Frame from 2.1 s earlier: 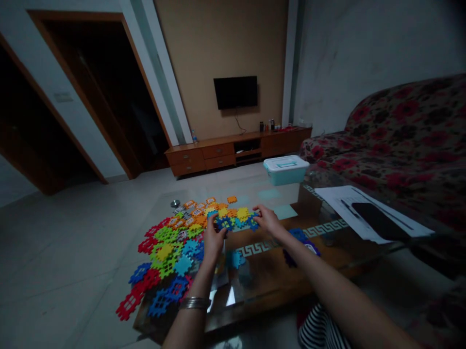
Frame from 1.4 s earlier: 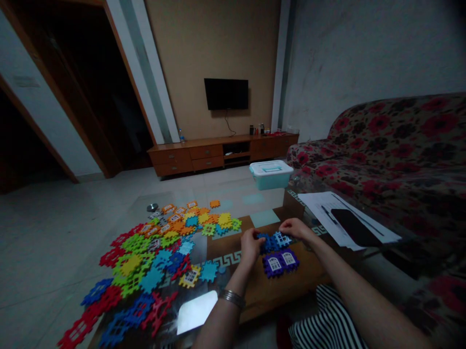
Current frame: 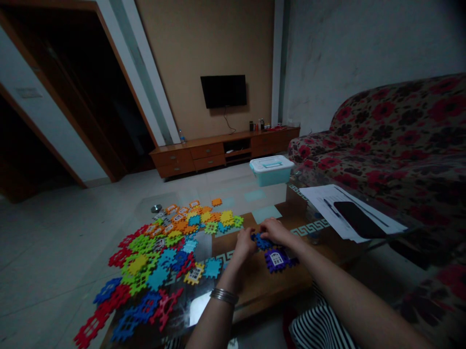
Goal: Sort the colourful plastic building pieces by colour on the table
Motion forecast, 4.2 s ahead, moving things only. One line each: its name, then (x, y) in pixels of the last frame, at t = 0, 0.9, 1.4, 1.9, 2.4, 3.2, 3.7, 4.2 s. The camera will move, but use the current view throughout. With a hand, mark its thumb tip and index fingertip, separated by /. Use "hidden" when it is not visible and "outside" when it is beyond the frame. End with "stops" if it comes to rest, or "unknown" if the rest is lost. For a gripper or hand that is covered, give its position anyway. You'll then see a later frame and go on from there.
dark blue building piece: (261, 241) (260, 243) (258, 237) (266, 240) (273, 240) (267, 247) stops
left hand: (256, 244)/(256, 231) (262, 252)/(255, 221) (258, 247)/(254, 236) (269, 251)/(261, 232) (286, 263)/(275, 228) (265, 256)/(256, 231) (148, 323)/(158, 294) (146, 306)/(157, 295)
right hand: (262, 237)/(260, 234) (255, 232)/(253, 231) (274, 222)/(273, 220) (280, 227)/(278, 226) (278, 229)/(276, 229) (270, 221)/(269, 218) (191, 279)/(188, 265) (173, 279)/(173, 259)

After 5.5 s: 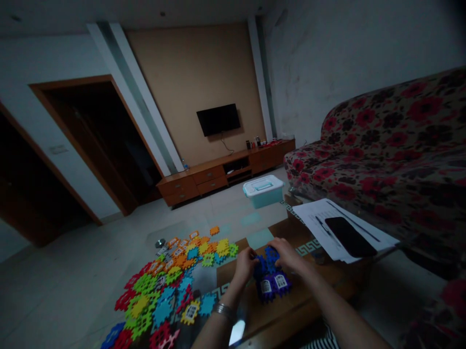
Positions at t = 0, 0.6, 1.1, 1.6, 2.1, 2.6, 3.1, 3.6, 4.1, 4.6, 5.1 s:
light blue building piece: (208, 304) (208, 304) (208, 304) (205, 301) (210, 293) (214, 293) (263, 241) (265, 249) (265, 251) stops
light blue building piece: hidden hidden hidden hidden (167, 297) (195, 280) (240, 251) (253, 248) (252, 255) stops
left hand: (255, 262)/(257, 258) (246, 272)/(247, 267) (164, 330)/(170, 312) (156, 330)/(168, 308) (163, 310)/(168, 290) (194, 290)/(190, 265) (236, 262)/(243, 246) (251, 255)/(254, 250) (234, 266)/(237, 260) (189, 303)/(187, 282) (182, 302)/(185, 285)
right hand: (279, 266)/(266, 248) (283, 271)/(266, 257) (240, 283)/(233, 276) (213, 302)/(210, 305) (217, 298)/(210, 281) (216, 298)/(215, 287) (267, 237)/(265, 236) (271, 251)/(265, 245) (246, 245)/(245, 245) (223, 270)/(220, 258) (221, 280)/(218, 269)

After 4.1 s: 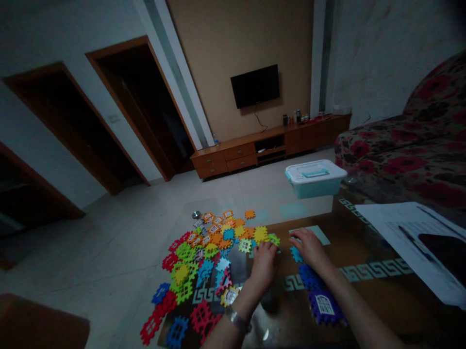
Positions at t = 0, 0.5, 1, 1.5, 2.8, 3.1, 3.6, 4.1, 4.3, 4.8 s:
light blue building piece: (257, 247) (257, 247) (258, 254) (264, 267) (317, 246) (317, 250) (309, 250) (311, 249) (312, 250) (319, 255)
light blue building piece: hidden (221, 257) (221, 265) hidden hidden (252, 272) (294, 244) (301, 246) (301, 246) hidden
left hand: (277, 260)/(280, 253) (227, 284)/(223, 261) (220, 281)/(222, 264) (220, 272)/(227, 262) (235, 290)/(245, 269) (247, 285)/(252, 258) (289, 255)/(294, 235) (299, 257)/(303, 238) (298, 256)/(304, 239) (249, 269)/(255, 253)
right hand: (291, 240)/(288, 238) (261, 259)/(257, 245) (259, 268)/(255, 256) (263, 274)/(264, 262) (322, 243)/(319, 240) (322, 247)/(321, 244) (315, 247)/(314, 239) (317, 250)/(309, 241) (317, 249)/(308, 241) (284, 243)/(279, 242)

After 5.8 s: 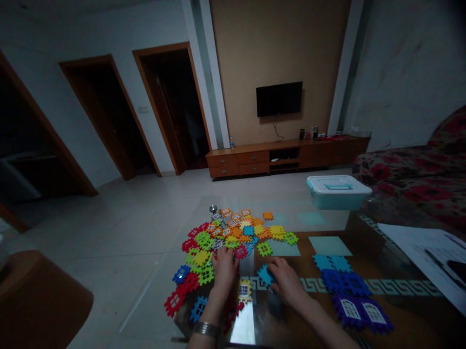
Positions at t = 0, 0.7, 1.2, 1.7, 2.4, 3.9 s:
light blue building piece: (265, 275) (272, 279) (277, 282) (326, 244) (340, 255) (341, 265)
light blue building piece: hidden (233, 258) (231, 251) (267, 255) (319, 248) (324, 263)
left hand: (234, 262)/(235, 255) (231, 264)/(229, 256) (231, 255)/(227, 246) (267, 260)/(268, 247) (316, 258)/(320, 244) (272, 310)/(265, 279)
right hand: (275, 287)/(265, 274) (275, 274)/(265, 267) (284, 294)/(270, 268) (325, 254)/(316, 229) (344, 257)/(330, 240) (250, 236)/(244, 234)

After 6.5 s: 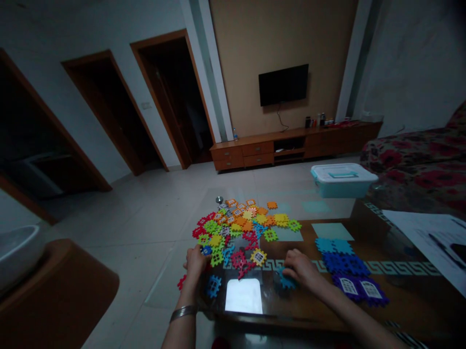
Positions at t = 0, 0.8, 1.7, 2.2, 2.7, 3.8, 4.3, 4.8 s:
light blue building piece: (285, 278) (315, 235) (339, 242) stops
yellow building piece: (281, 220) (281, 220) (281, 220) (281, 220) hidden (275, 252) (287, 259) (285, 266)
left hand: (208, 256)/(202, 248) (240, 262)/(241, 249) (254, 268)/(259, 262) (259, 274)/(265, 258) (248, 268)/(257, 259) (266, 248)/(272, 242) (267, 249)/(273, 241) (270, 251)/(276, 243)
right hand: (284, 272)/(287, 275) (316, 230)/(317, 226) (343, 237)/(343, 234) (313, 236)/(308, 229) (277, 229)/(270, 221) (277, 266)/(270, 243) (288, 265)/(283, 243) (291, 277)/(281, 257)

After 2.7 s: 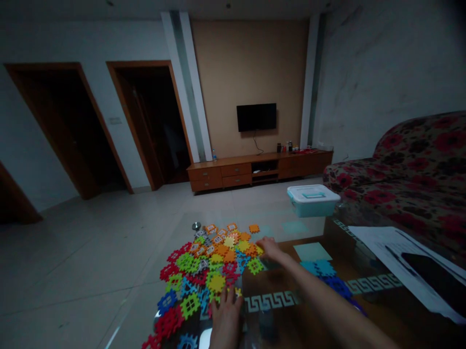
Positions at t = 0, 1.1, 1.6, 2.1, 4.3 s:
yellow building piece: hidden (265, 289) (281, 296) (280, 305) (342, 268)
yellow building piece: hidden (255, 270) (257, 272) (260, 279) hidden
left hand: (233, 316)/(242, 301) (253, 283)/(258, 274) (253, 285)/(259, 273) (257, 287)/(263, 275) unknown
right hand: (262, 258)/(254, 249) (266, 306)/(257, 276) (278, 303)/(270, 274) (282, 319)/(269, 293) (352, 276)/(328, 258)

